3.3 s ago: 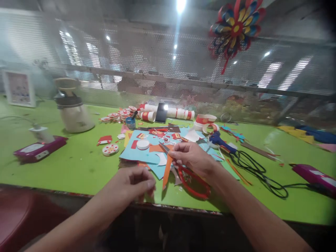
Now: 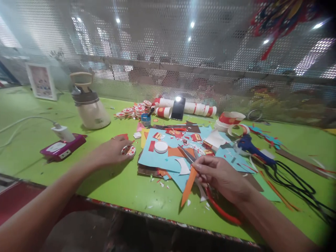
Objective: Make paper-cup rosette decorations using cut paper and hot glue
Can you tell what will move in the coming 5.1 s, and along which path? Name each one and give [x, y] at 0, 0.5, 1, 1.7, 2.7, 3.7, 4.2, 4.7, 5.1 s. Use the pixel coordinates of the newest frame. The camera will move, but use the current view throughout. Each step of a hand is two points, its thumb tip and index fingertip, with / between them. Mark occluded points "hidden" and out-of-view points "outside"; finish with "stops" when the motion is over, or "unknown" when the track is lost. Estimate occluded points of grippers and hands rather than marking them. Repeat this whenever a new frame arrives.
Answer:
orange leaf-shaped paper cutout: [189, 185] [184, 179] [178, 175] [161, 143] [167, 153] [190, 168] [187, 165] [187, 164] [189, 166]
small white paper piece: hidden hidden hidden [137, 135] [141, 119] [191, 160] [188, 160] [187, 158] [189, 161]
left hand: [134, 154]/[133, 147] [192, 166]/[191, 164] [190, 166]/[181, 169] [164, 144]/[160, 153] [171, 143]/[170, 149] [193, 157]/[189, 161] [191, 161]/[187, 157] [190, 159]/[184, 158] [192, 159]/[187, 157]
right hand: [193, 165]/[197, 171] [188, 156]/[194, 165] [185, 140]/[188, 152] [136, 135]/[139, 133] [142, 120]/[144, 122] [191, 158]/[195, 161] [187, 156]/[188, 153] [189, 154]/[191, 161] [189, 156]/[192, 162]

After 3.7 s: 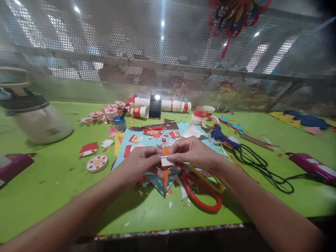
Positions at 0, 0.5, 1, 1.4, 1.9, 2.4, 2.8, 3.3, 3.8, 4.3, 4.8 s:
orange leaf-shaped paper cutout: [166, 170] [164, 167] [163, 166] [165, 168] [156, 155] [149, 155] [148, 180] [151, 184] [147, 186] hidden hidden
small white paper piece: [166, 161] [164, 162] [163, 160] [165, 163] [163, 165] [183, 140] [177, 142] [161, 137] hidden hidden hidden
black pen with blue tip: [123, 113] [123, 113] [123, 113] [123, 113] [123, 113] [123, 113] [123, 113] [123, 113] [123, 113] [121, 109] [119, 105]
left hand: [168, 157]/[165, 163] [167, 162]/[164, 158] [165, 160]/[160, 159] [167, 160]/[163, 158] [159, 149]/[155, 153] [153, 148]/[149, 143] [153, 173]/[146, 172] [152, 172]/[157, 175] [149, 172]/[154, 175] [152, 183]/[151, 183] [157, 191]/[150, 180]
right hand: [166, 159]/[171, 161] [163, 158]/[164, 153] [164, 155]/[168, 161] [164, 157]/[168, 162] [162, 159]/[168, 165] [180, 141]/[181, 145] [178, 141]/[178, 146] [159, 135]/[161, 132] [146, 123]/[147, 122] [117, 112]/[120, 111] [118, 94]/[122, 98]

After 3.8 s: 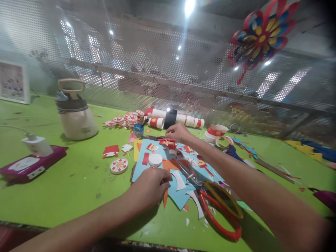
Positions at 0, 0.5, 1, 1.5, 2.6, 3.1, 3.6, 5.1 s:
black pen with blue tip: [145, 122] [143, 118] [144, 115] [148, 114] [142, 117] [142, 118] [143, 118] [183, 153]
left hand: [169, 183]/[172, 187] [171, 194]/[167, 194] [173, 203]/[166, 191] [173, 204]/[166, 193] [168, 192]/[162, 197] [171, 189]/[164, 194] [169, 187]/[163, 191] [156, 206]/[170, 195]
right hand: [164, 134]/[165, 133] [140, 120]/[141, 119] [145, 105]/[147, 109] [155, 104]/[155, 105] [142, 109]/[144, 109] [141, 112]/[143, 111] [142, 111]/[143, 111] [190, 143]/[189, 146]

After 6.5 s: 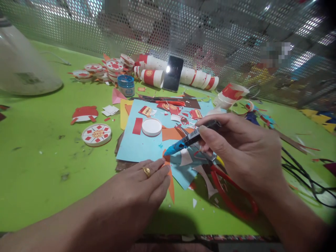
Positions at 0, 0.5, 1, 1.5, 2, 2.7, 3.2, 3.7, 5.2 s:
black pen with blue tip: [190, 139] [190, 139] [189, 138] [187, 138] [188, 137] [194, 140] [193, 141] [192, 141] [240, 133]
left hand: [153, 197]/[175, 180] [151, 197]/[174, 179] [155, 200]/[174, 179] [169, 223]/[174, 180] [154, 197]/[173, 180] [154, 198]/[174, 181] [151, 197]/[174, 180] [155, 200]/[174, 179] [150, 198]/[173, 181]
right hand: [198, 132]/[197, 129] [197, 132]/[195, 130] [196, 132]/[193, 130] [195, 130]/[193, 132] [195, 125]/[196, 132] [202, 132]/[203, 134] [198, 134]/[201, 136] [198, 135]/[199, 135] [257, 124]/[245, 125]

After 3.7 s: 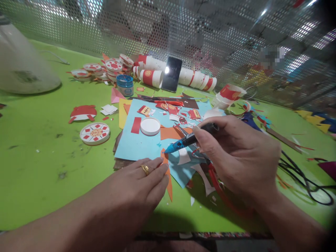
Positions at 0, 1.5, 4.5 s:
black pen with blue tip: [190, 139] [242, 132] [134, 68]
left hand: [153, 198]/[172, 178] [148, 196]/[171, 180] [159, 199]/[177, 197]
right hand: [195, 133]/[196, 133] [251, 121]/[241, 122] [174, 147]/[168, 152]

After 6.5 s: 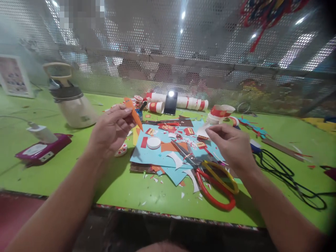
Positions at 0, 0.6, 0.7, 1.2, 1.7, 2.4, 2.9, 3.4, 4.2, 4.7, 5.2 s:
orange leaf-shaped paper cutout: [134, 115] [129, 112] [137, 118] [154, 131] [167, 145] [169, 149] [165, 146] [167, 147] [168, 147] [165, 142] [165, 142]
thin white paper strip: hidden hidden hidden [170, 133] [174, 144] [174, 145] [171, 142] [172, 142] [172, 142] [170, 139] [169, 138]
left hand: [132, 111]/[129, 110] [126, 110]/[127, 110] [135, 114]/[136, 114] [156, 127]/[153, 130] [170, 142]/[166, 145] [173, 147]/[167, 151] [167, 144]/[161, 150] [168, 147]/[165, 148] [170, 146]/[164, 147] [167, 142]/[162, 142] [170, 141]/[164, 141]
right hand: [208, 131]/[207, 133] [186, 132]/[185, 135] [177, 135]/[178, 136] [169, 130]/[175, 135] [174, 147]/[174, 153] [175, 146]/[173, 147] [220, 121]/[219, 127] [218, 131]/[217, 135] [220, 133]/[220, 136] [218, 131]/[217, 135] [239, 136]/[240, 133]

